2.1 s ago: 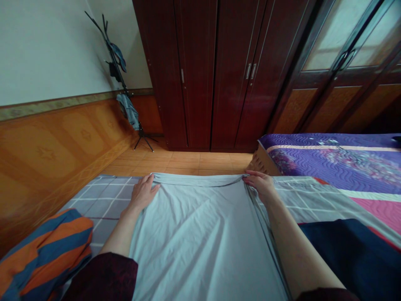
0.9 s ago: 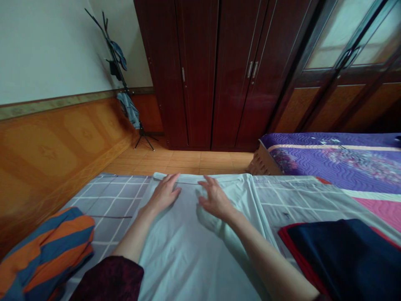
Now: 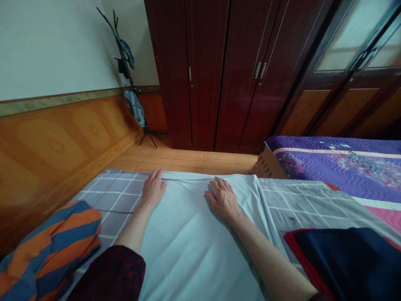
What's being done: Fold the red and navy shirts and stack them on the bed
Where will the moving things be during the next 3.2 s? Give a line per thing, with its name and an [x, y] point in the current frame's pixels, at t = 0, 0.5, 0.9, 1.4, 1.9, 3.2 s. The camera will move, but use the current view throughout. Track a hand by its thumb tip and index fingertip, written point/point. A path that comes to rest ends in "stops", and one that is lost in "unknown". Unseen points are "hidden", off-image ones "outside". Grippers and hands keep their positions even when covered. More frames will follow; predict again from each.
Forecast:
light gray T-shirt: [202, 248] [202, 249] [201, 249] [200, 249] [201, 250] [188, 268]
left hand: [166, 181]/[164, 171] [155, 178]/[155, 180] [153, 175]/[156, 175] [148, 178]/[151, 176] [157, 178]/[156, 175] [125, 246]/[116, 253]
right hand: [207, 193]/[209, 185] [208, 194]/[206, 196] [209, 194]/[206, 197] [205, 195]/[202, 197] [205, 196]/[205, 197] [220, 201]/[223, 189]

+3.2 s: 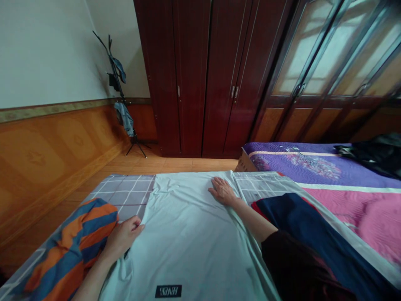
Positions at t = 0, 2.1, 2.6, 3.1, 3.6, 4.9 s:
light gray T-shirt: [191, 234] [193, 227] [194, 218] [193, 228] [193, 244] [201, 268]
right hand: [210, 189]/[212, 181] [234, 171]/[234, 173] [235, 172]/[234, 173] [226, 174]/[230, 166] outside outside

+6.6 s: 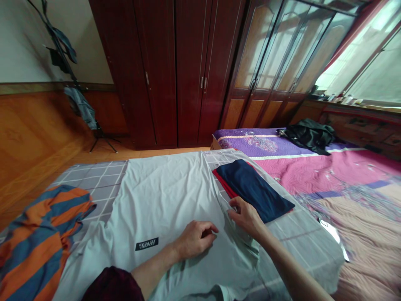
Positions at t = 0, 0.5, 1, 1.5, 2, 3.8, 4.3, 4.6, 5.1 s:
light gray T-shirt: [167, 211] [166, 211] [166, 210] [169, 205] [168, 202] [167, 201] [162, 204] [161, 203] [158, 201]
left hand: [213, 238]/[218, 237] [213, 237]/[218, 238] [212, 237]/[218, 237] [206, 231]/[213, 218] [210, 230]/[211, 217] [199, 226]/[202, 223] [94, 236]/[95, 236] [77, 245]/[78, 245] [68, 255]/[78, 246]
right hand: [232, 210]/[229, 205] [238, 206]/[238, 209] [242, 198]/[243, 201] [223, 182]/[222, 185] [216, 173]/[213, 174] [181, 161]/[181, 155] [132, 196]/[134, 185] [122, 185]/[126, 176] [117, 175]/[123, 166]

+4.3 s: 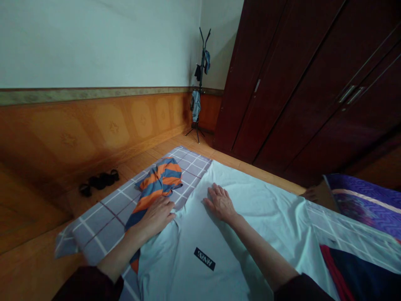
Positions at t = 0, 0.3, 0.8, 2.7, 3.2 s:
light gray T-shirt: [229, 232] [227, 230] [226, 225] [244, 248] [247, 248]
left hand: [175, 213]/[175, 212] [166, 210]/[167, 211] [161, 213]/[167, 212] [152, 222]/[152, 218] [187, 289]/[196, 251]
right hand: [206, 199]/[210, 189] [202, 182]/[207, 176] [200, 171]/[207, 165] [171, 281]/[173, 236] [203, 215]/[199, 210]

